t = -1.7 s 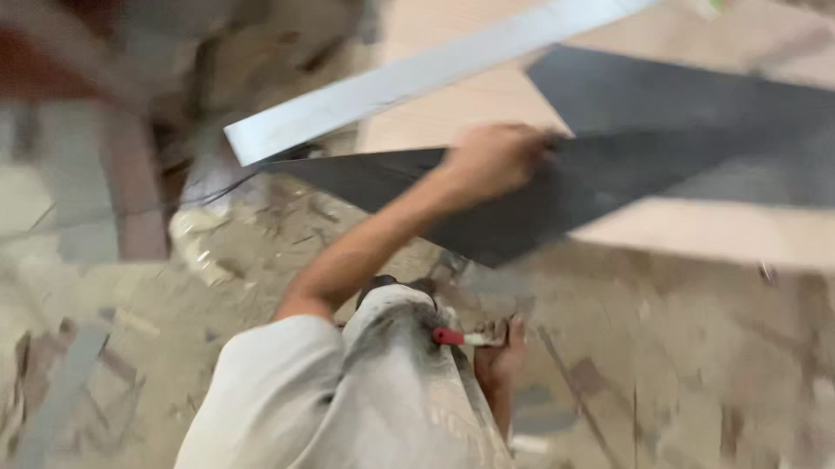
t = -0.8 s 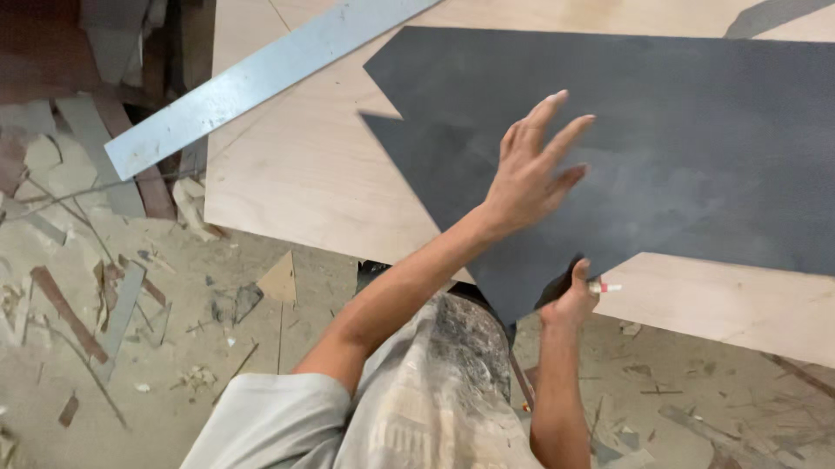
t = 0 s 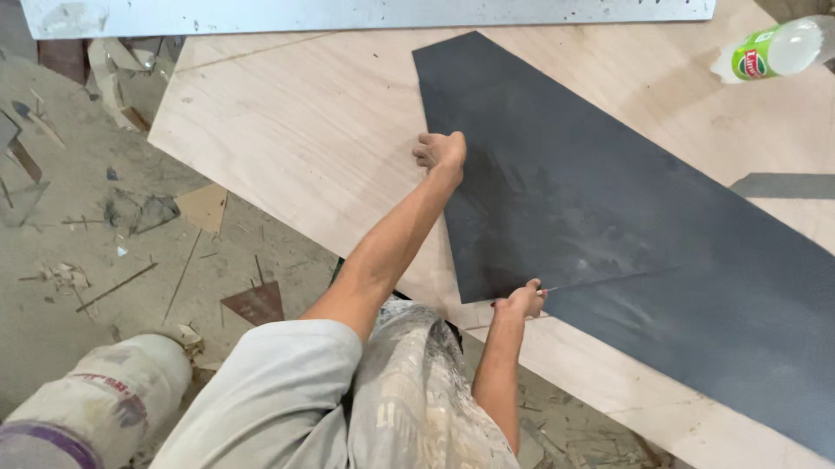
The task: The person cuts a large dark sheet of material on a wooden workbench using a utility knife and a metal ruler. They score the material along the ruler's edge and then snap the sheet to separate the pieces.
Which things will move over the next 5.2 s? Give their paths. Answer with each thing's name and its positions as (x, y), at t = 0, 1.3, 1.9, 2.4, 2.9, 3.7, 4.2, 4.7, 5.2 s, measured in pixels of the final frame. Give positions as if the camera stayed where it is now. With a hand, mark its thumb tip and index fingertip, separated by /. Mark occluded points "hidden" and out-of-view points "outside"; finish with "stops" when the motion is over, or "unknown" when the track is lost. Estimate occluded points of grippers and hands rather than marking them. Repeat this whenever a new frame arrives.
large dark grey laminate sheet: (678, 248) (675, 338) (576, 359) (560, 348) (535, 384) (557, 370) (530, 340) (516, 332) (513, 330)
triangular dark grey laminate offcut: (528, 221) (506, 312) (463, 373) (449, 365) (447, 354) (494, 374) (489, 362) (477, 351) (480, 349)
red and white utility knife: (528, 297) (528, 386) (479, 434) (470, 423) outside (474, 447) (459, 436) stops
left hand: (458, 133)/(415, 131) (444, 207)/(438, 201) (377, 310)/(379, 304) (360, 274)/(353, 266) (380, 284)/(377, 275) (420, 298)/(426, 290) (429, 283)/(426, 274) (426, 269)/(396, 279) (422, 270)/(403, 271)
right hand: (546, 268)/(550, 276) (553, 354)/(547, 357) (499, 412)/(500, 420) (491, 403)/(498, 405) (443, 439)/(444, 438) (502, 418)/(504, 418) (498, 419)/(495, 421) (488, 410)/(488, 417) (491, 409)/(487, 420)

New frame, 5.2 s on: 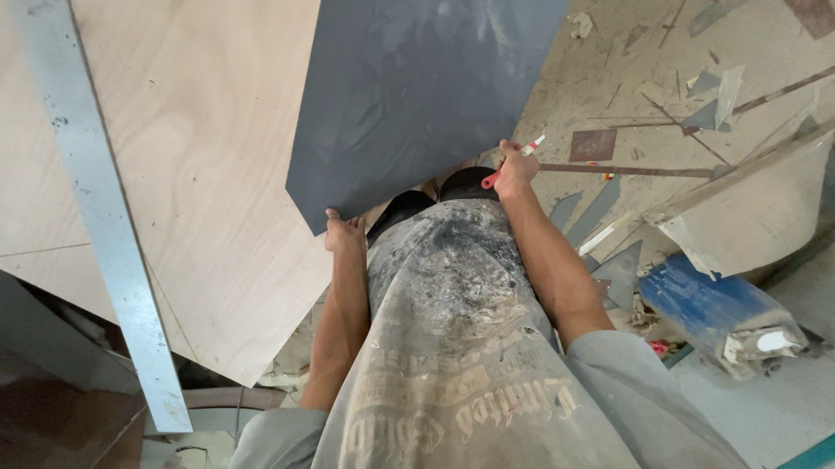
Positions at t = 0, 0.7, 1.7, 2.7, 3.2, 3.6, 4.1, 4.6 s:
large dark grey laminate sheet: (424, 72) outside outside outside (395, 32) (386, 54) (398, 18) outside
triangular dark grey laminate offcut: (417, 124) (418, 101) (374, 89) (340, 90) (363, 104) (368, 106) (373, 89) (376, 83)
red and white utility knife: (521, 156) (510, 150) (492, 154) (459, 165) (469, 155) (484, 133) (482, 122) (486, 118)
left hand: (314, 188)/(334, 203) (305, 203)/(308, 199) (282, 212)/(283, 216) (242, 203)/(241, 204) (243, 197)/(240, 198) (249, 187)/(245, 195) (254, 184)/(252, 191) (257, 183)/(252, 191)
right hand: (498, 111)/(512, 117) (478, 103)/(488, 105) (458, 114)/(463, 125) (406, 121)/(408, 128) (426, 111)/(427, 109) (449, 104)/(453, 109) (441, 105)/(453, 107) (441, 100)/(453, 107)

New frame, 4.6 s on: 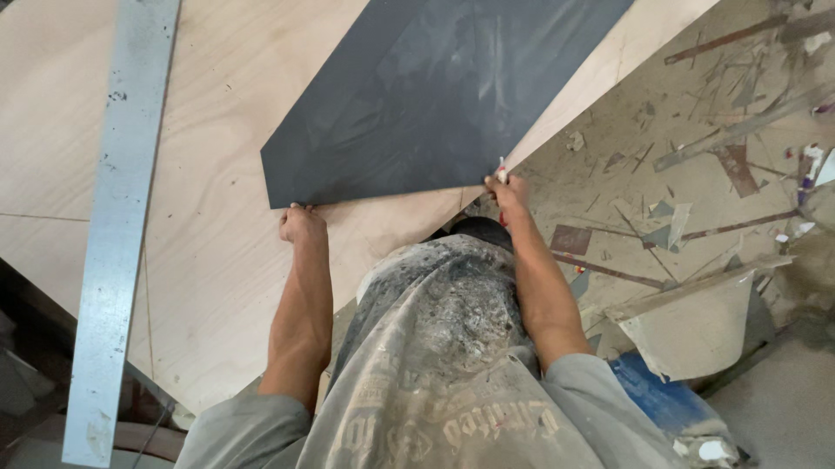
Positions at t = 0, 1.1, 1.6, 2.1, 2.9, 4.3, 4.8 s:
large dark grey laminate sheet: (463, 72) outside outside (470, 62) (489, 29) outside outside
triangular dark grey laminate offcut: (417, 130) (401, 107) (406, 105) (409, 129) stops
red and white utility knife: (502, 180) (478, 167) (475, 167) (487, 166) (488, 165) (468, 178) (504, 140)
left hand: (283, 189)/(275, 195) (270, 189)/(260, 189) (278, 196)/(270, 199) (278, 195)/(268, 197) (287, 197)/(275, 200) (439, 75)/outside (426, 113)/(441, 31)
right hand: (468, 157)/(476, 165) (452, 156)/(466, 120) (446, 166)/(446, 131) (460, 161)/(461, 135) (473, 162)/(477, 133) (472, 174)/(456, 139) (491, 139)/(491, 129)

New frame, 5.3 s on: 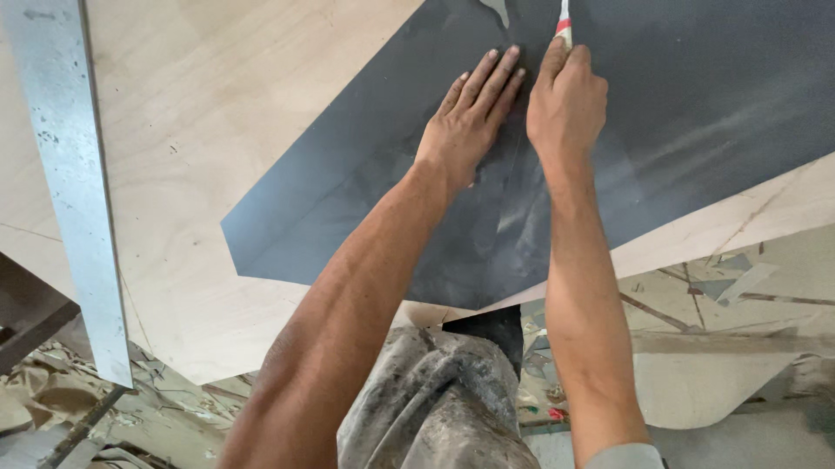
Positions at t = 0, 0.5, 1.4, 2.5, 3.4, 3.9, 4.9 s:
red and white utility knife: (564, 36) (559, 43) (516, 199) (556, 46) (542, 140) (552, 43) (516, 207)
left hand: (467, 171)/(518, 69) (472, 147)/(521, 72) (459, 146)/(516, 73) (472, 149)/(524, 72) (464, 147)/(518, 70) (470, 143)/(519, 68) (459, 159)/(518, 85)
right hand: (556, 40)/(554, 68) (545, 50)/(552, 79) (507, 198)/(513, 218) (543, 50)/(554, 79) (530, 137)/(531, 155) (541, 47)/(548, 78) (508, 211)/(520, 227)

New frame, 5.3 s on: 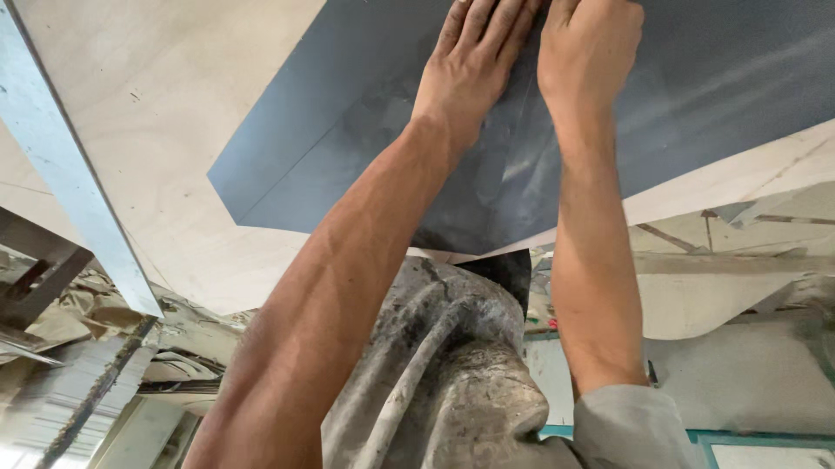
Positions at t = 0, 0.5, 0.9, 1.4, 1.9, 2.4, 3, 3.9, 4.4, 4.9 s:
red and white utility knife: hidden hidden hidden (579, 28) (529, 146) (516, 114) (539, 99) (523, 151) (504, 203) (535, 95)
left hand: (462, 97)/outside (457, 114)/(516, 28) (469, 108)/(532, 20) (485, 99)/(544, 16) (457, 88)/outside (461, 114)/(486, 74) (453, 168)/(499, 109) (457, 173)/(501, 124) (447, 181)/(494, 115) (452, 173)/(499, 112)

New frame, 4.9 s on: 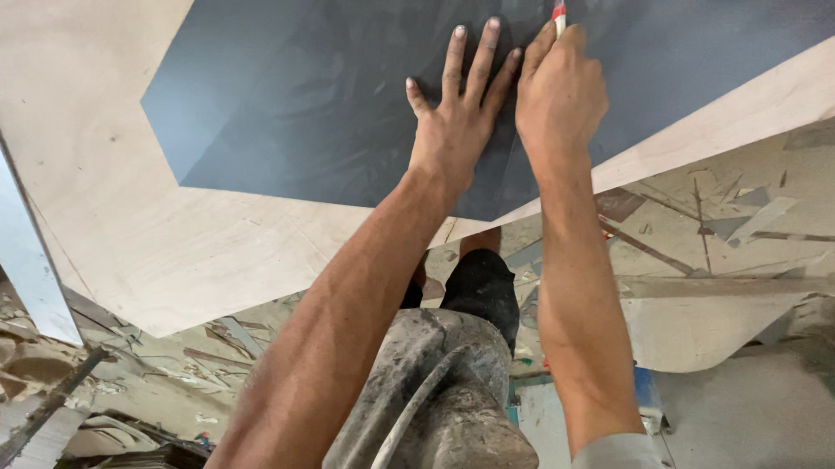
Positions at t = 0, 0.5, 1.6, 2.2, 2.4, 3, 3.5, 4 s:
red and white utility knife: (560, 22) (501, 220) (540, 125) (520, 161) (494, 241) (525, 127) (490, 245) (522, 123)
left hand: (455, 140)/(516, 47) (452, 145)/(513, 58) (465, 175)/(510, 82) (455, 166)/(505, 94) (452, 171)/(498, 109) (453, 157)/(502, 88) (452, 161)/(498, 95) (449, 159)/(495, 91)
right hand: (544, 28)/(554, 56) (488, 215)/(503, 229) (513, 128)/(534, 144) (503, 174)/(516, 190) (485, 234)/(498, 246) (514, 136)/(519, 155) (482, 232)/(496, 245) (512, 134)/(514, 154)

